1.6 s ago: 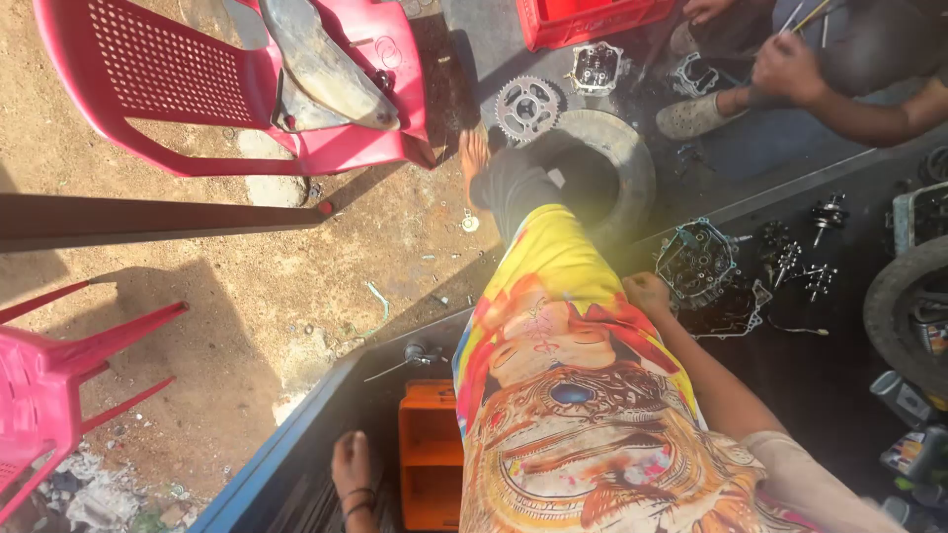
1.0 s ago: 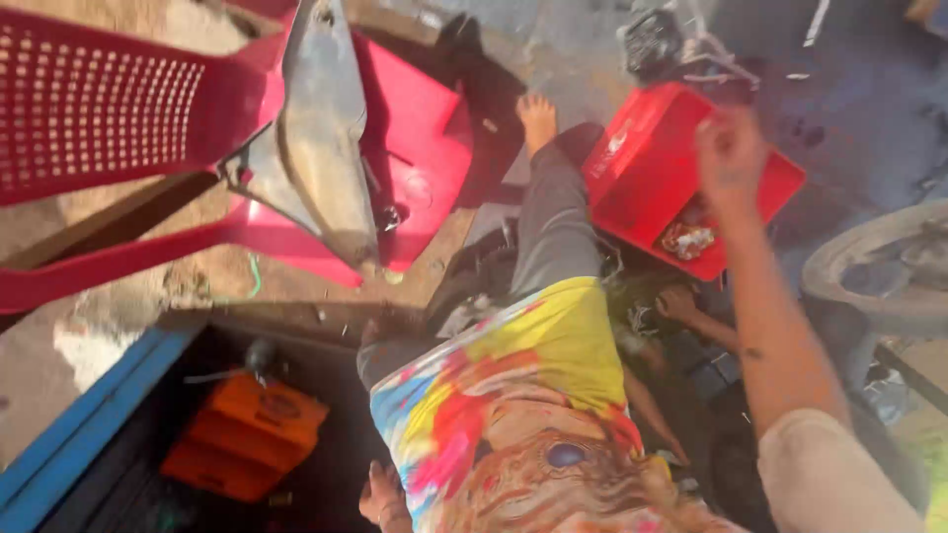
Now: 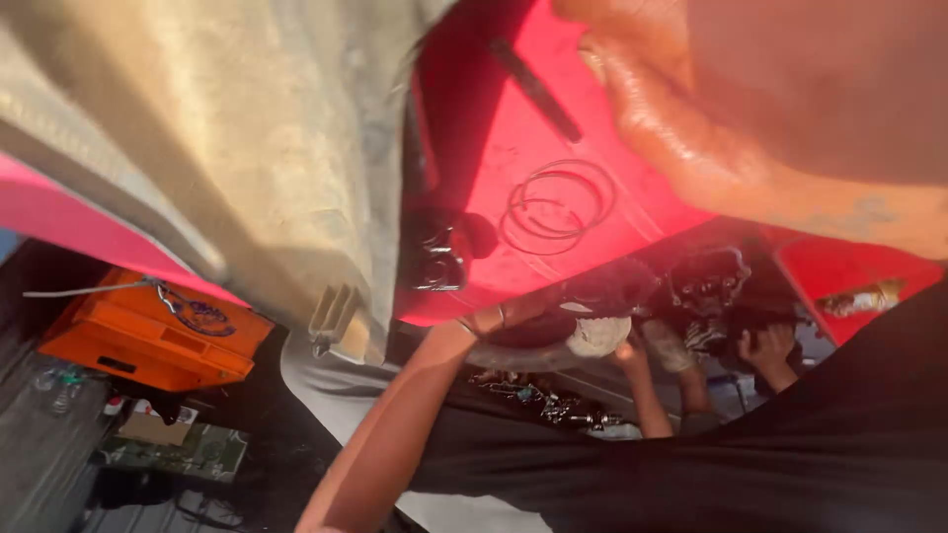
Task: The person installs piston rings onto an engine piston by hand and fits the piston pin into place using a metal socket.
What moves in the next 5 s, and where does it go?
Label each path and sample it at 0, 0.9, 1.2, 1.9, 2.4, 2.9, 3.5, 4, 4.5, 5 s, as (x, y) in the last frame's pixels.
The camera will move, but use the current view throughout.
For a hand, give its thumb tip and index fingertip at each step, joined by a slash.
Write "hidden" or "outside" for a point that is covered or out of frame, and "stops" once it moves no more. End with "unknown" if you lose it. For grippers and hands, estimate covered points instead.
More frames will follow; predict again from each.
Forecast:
metal engine piston: (437, 259) (540, 207) (571, 213) (551, 227) (550, 236) (548, 236) (543, 257) (523, 252) (525, 252) (517, 256)
left hand: (545, 251)/(538, 224) (628, 357)/(614, 331) (590, 304)/(566, 245) (583, 260)/(526, 216) (578, 260)/(522, 229) (549, 269)/(505, 242) (576, 288)/(515, 232) (566, 268)/(502, 235) (563, 264)/(509, 236) (530, 265)/(496, 255)
right hand: (620, 142)/(578, 59) (568, 238)/(513, 178) (612, 239)/(539, 190) (601, 265)/(534, 216) (604, 255)/(516, 200) (601, 256)/(526, 204) (592, 265)/(537, 236) (595, 272)/(556, 257) (580, 273)/(543, 253) (567, 272)/(528, 248)

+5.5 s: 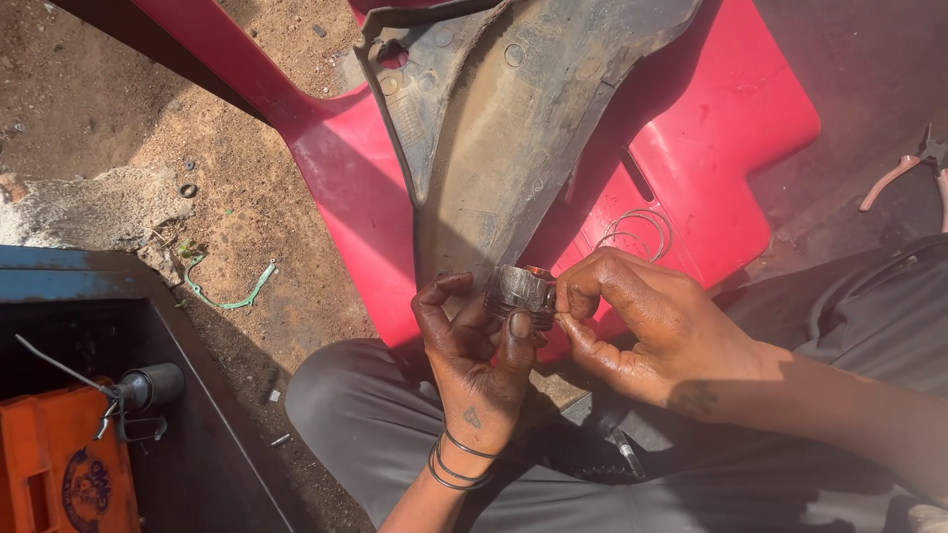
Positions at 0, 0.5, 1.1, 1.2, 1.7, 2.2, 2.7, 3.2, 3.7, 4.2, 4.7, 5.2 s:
metal engine piston: (523, 296) (523, 294) (529, 295) (524, 292) (532, 299) (519, 302) (522, 289) (524, 287) (522, 297) (524, 306) (527, 355) (545, 379)
left hand: (527, 315)/(470, 282) (522, 318)/(467, 285) (509, 310)/(475, 268) (500, 308)/(477, 267) (477, 300)/(517, 271) (455, 294)/(523, 267) (477, 306)/(513, 247) (475, 290)/(499, 239) (469, 281)/(516, 241) (472, 283)/(530, 279) (488, 333)/(532, 265) (531, 385)/(526, 255)
right hand: (570, 337)/(573, 308) (576, 333)/(569, 297) (557, 342)/(563, 297) (550, 341)/(562, 297) (558, 333)/(577, 293) (563, 325)/(580, 298) (563, 311)/(581, 269) (552, 311)/(572, 275) (551, 332)/(578, 309) (561, 339)/(583, 326) (582, 330)/(587, 326) (585, 351)/(557, 325)

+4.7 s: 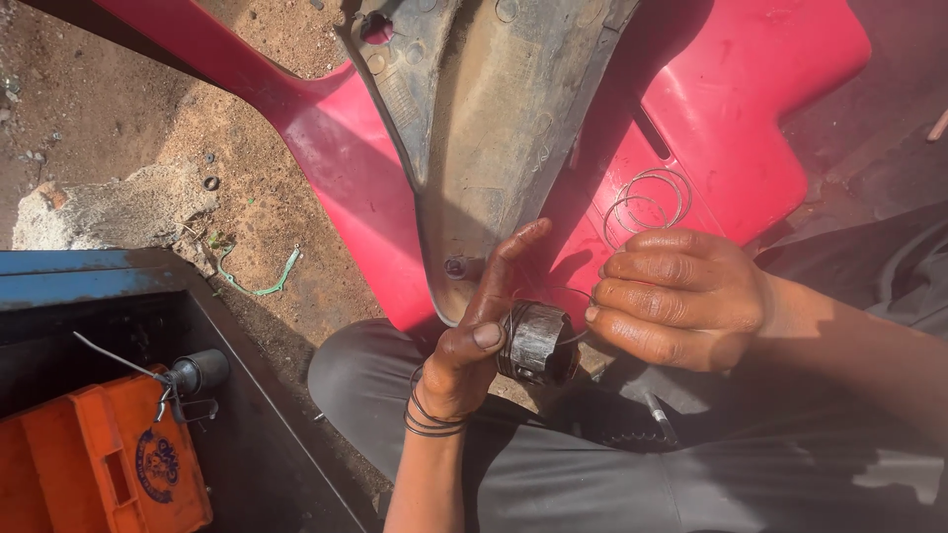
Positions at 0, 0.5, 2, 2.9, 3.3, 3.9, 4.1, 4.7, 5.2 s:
metal engine piston: (538, 343) (557, 372) (544, 310) (590, 322) (587, 324) (585, 312) (586, 311) (592, 316) (582, 313)
thin silver piston ring: (570, 315) hidden hidden (622, 188) stops
left hand: (490, 327)/(540, 243) (539, 383)/(530, 234) (512, 320)/(510, 267) (602, 364)/(546, 279) (598, 362)/(551, 291) (573, 328)/(559, 302) (580, 327)/(557, 301) (605, 355)/(563, 285) (611, 352)/(537, 266)
right hand: (596, 314)/(600, 311) (600, 338)/(565, 313) (648, 312)/(600, 202) (619, 371)/(552, 281) (612, 372)/(564, 299) (607, 369)/(552, 272) (619, 364)/(552, 273) (638, 366)/(562, 280) (618, 348)/(578, 304)

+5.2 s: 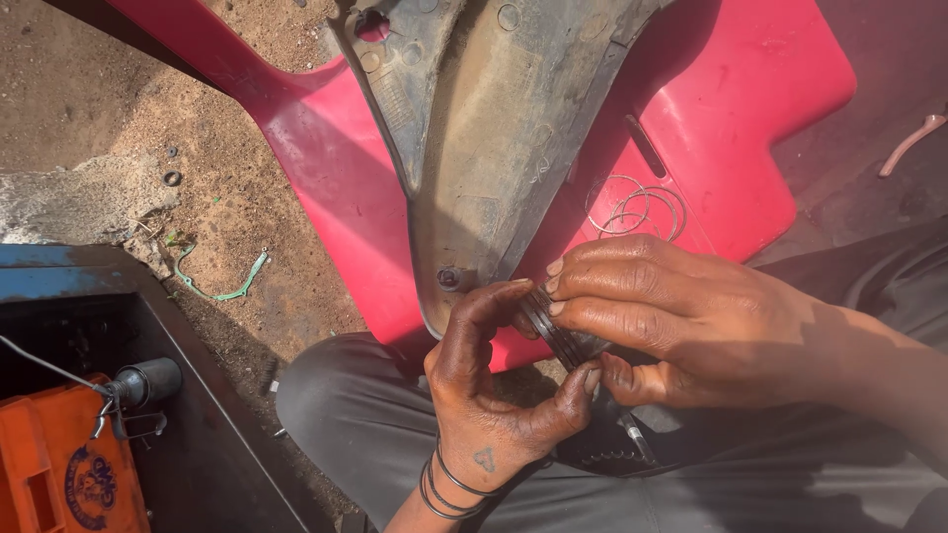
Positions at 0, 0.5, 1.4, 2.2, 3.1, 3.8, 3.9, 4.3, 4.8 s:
metal engine piston: (567, 330) (607, 321) (615, 349) (624, 360) (615, 362) (621, 369) (622, 371) (614, 363) (607, 357)
left hand: (594, 370)/(524, 281) (603, 360)/(577, 312) (599, 407)/(571, 293) (607, 382)/(586, 352) (611, 389)/(590, 366) (626, 415)/(583, 366) (627, 419)/(577, 369) (618, 437)/(557, 349) (545, 364)/(548, 330)
right hand: (601, 366)/(566, 323) (647, 377)/(586, 269) (632, 384)/(604, 297) (653, 367)/(649, 347) (662, 371)/(632, 345) (655, 373)/(622, 349) (665, 368)/(631, 348) (634, 403)/(631, 323) (615, 390)/(619, 298)

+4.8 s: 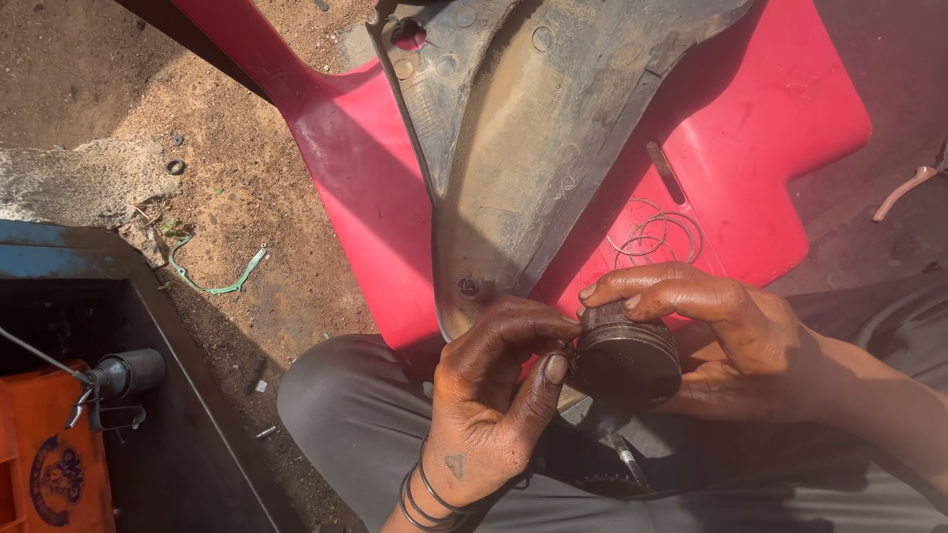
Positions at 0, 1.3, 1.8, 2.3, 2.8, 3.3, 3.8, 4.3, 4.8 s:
metal engine piston: (625, 357) (611, 344) (616, 355) (620, 316) (621, 366) (651, 373) (636, 374) (631, 403) (541, 413)
dark corrugated piston ring: hidden (576, 381) (588, 360) hidden hidden hidden (545, 306) stops
left hand: (562, 361)/(568, 327) (551, 329)/(540, 306) (556, 361)/(541, 342) (592, 361)/(577, 304) (604, 372)/(599, 338) (535, 294)/(570, 301) (550, 333)/(521, 303) (639, 433)/(611, 360) (567, 435)/(515, 359)
right hand: (628, 391)/(643, 297) (627, 360)/(606, 306) (646, 353)/(615, 329) (662, 352)/(623, 290) (651, 366)/(631, 324) (612, 401)/(644, 338) (602, 401)/(638, 337) (608, 445)/(636, 367) (626, 351)/(645, 305)

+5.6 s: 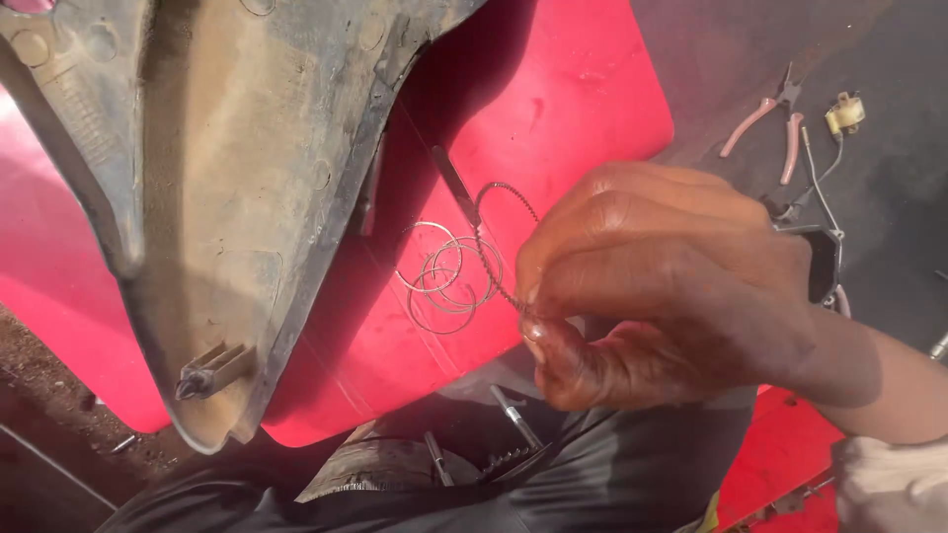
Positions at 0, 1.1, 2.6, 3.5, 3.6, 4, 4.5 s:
metal engine piston: hidden (362, 465) (380, 440) (394, 473) (409, 472) (418, 479) (418, 484)
dark corrugated piston ring: (510, 246) (439, 397) (436, 391) (430, 444) (436, 453) (444, 465) (440, 467)
left hand: (270, 424)/(187, 356) outside/(350, 385) (386, 501)/(395, 377) (416, 529)/(388, 411) (425, 532)/(404, 414) outside/(411, 437) outside/(395, 453)
right hand: (511, 345)/(536, 333) (474, 396)/(455, 360) (478, 389)/(457, 348) (468, 383)/(451, 370) (462, 388)/(447, 379) (463, 389)/(443, 376) (459, 402)/(441, 390)

